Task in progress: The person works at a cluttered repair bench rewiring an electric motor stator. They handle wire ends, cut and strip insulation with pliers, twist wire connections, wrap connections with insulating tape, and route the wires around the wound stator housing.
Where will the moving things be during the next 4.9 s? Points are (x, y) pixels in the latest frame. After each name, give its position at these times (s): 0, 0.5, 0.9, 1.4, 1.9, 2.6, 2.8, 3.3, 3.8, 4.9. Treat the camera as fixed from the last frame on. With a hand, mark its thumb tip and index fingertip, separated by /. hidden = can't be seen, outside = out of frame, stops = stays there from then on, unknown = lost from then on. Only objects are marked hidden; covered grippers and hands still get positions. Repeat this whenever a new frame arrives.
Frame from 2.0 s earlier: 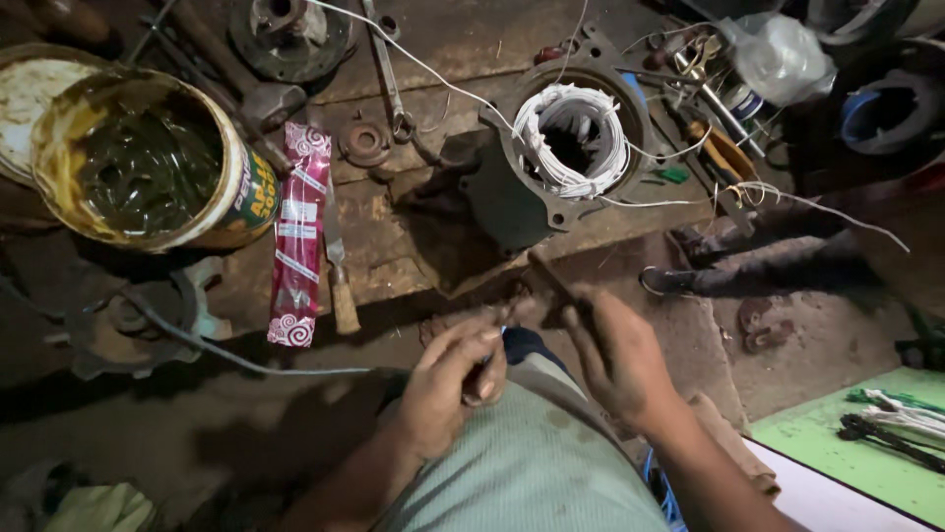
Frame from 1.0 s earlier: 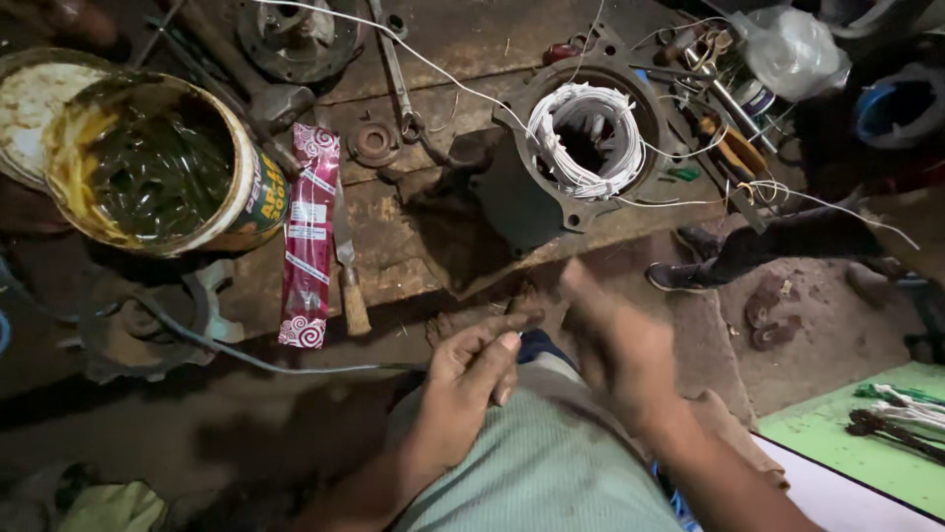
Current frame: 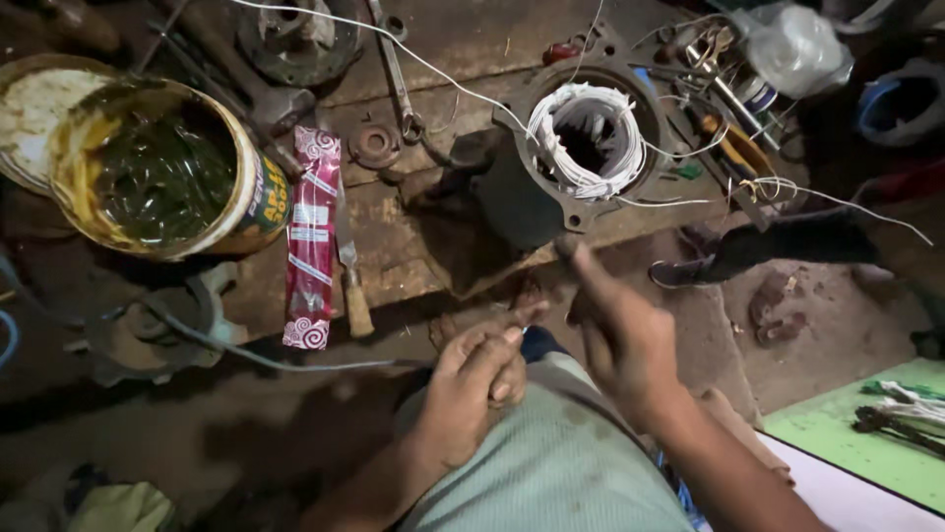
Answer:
grey electrical cable: (313, 368) (318, 370) (320, 374) (327, 370) (323, 378) (316, 372) (315, 373) (316, 371) (311, 371) (329, 382)
dark-bladed knife: (582, 278) (584, 298) (567, 321) (599, 328) (573, 281) (549, 333) (568, 307) hidden hidden (583, 284)
left hand: (510, 332)/(507, 358) (513, 337)/(525, 344) (515, 346)/(527, 324) (541, 368)/(540, 348) (507, 326)/(531, 313) (499, 332)/(526, 319) (499, 334)/(533, 313) (500, 335)/(498, 368) (494, 333)/(496, 348) (515, 324)/(526, 380)
right hand: (590, 314)/(575, 253) (589, 318)/(573, 260) (556, 378)/(562, 322) (561, 349)/(565, 369) (582, 320)/(567, 249) (549, 350)/(517, 315) (577, 315)/(561, 269) (559, 333)/(537, 301) (563, 329)/(532, 304) (613, 319)/(593, 266)

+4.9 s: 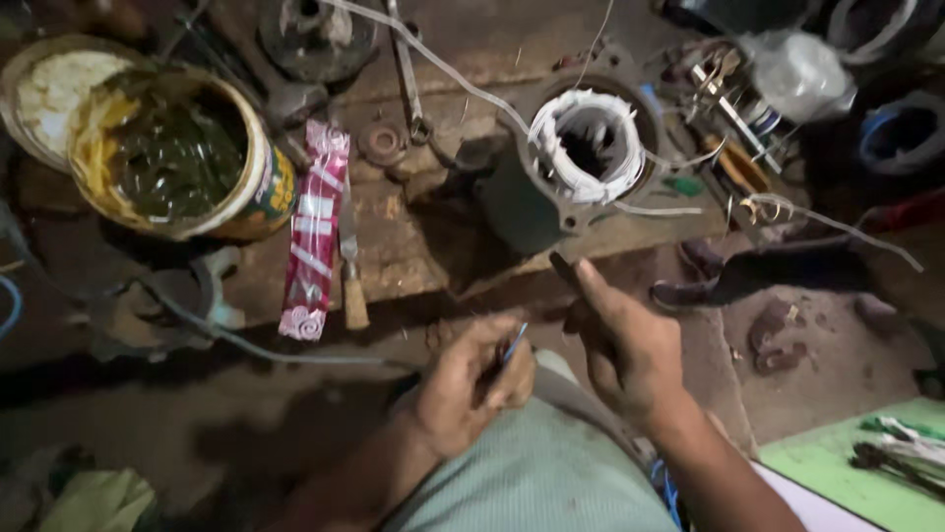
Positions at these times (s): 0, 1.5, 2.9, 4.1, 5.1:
grey electrical cable: (317, 361) (411, 360) (329, 357) (338, 369) (319, 373)
dark-bladed knife: (576, 284) (631, 354) (600, 249) (578, 341) (652, 343)
left hand: (505, 317)/(513, 372) (581, 362)/(595, 324) (512, 344)/(543, 335) (539, 356)/(557, 350) (493, 344)/(518, 325)
right hand: (604, 322)/(586, 266) (610, 372)/(609, 342) (611, 296)/(600, 232) (561, 383)/(555, 305) (645, 354)/(648, 290)

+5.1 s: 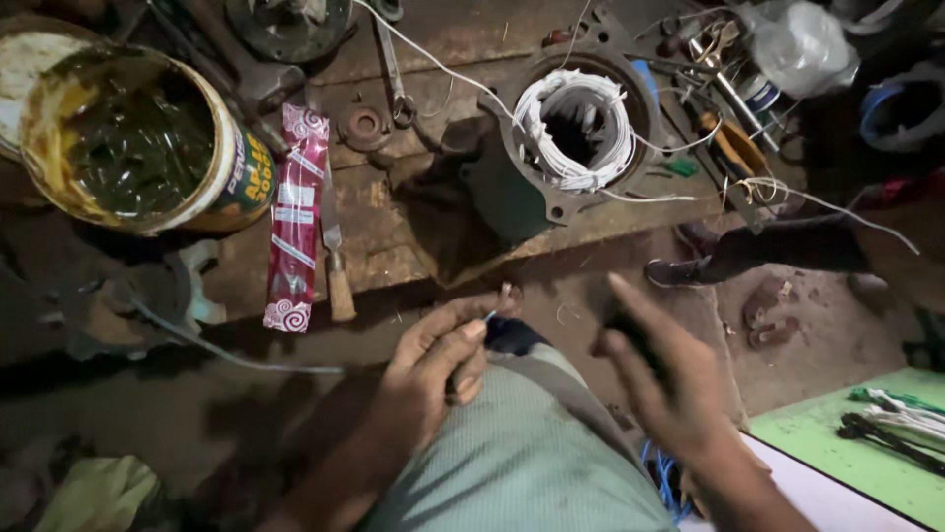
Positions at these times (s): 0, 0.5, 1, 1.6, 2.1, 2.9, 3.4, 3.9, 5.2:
grey electrical cable: (295, 369) (292, 373) (281, 377) (275, 389) (267, 388) (251, 406) (282, 385) (311, 377) (415, 315)
dark-bladed knife: (632, 334) (553, 292) (527, 308) (530, 373) (590, 396) (666, 365) (523, 337) (671, 352) (677, 234)
left hand: (473, 336)/(498, 316) (481, 348)/(509, 317) (471, 343)/(484, 341) (494, 402)/(513, 381) (458, 346)/(447, 334) (443, 351)/(431, 339) (496, 372)/(485, 361) (500, 332)/(497, 337) (583, 297)/(568, 266)
right hand: (625, 345)/(629, 281) (562, 319)/(531, 265) (535, 330)/(527, 273) (524, 407)/(507, 349) (568, 430)/(550, 355) (638, 373)/(612, 308) (516, 371)/(502, 318) (670, 363)/(629, 312) (623, 260)/(611, 255)

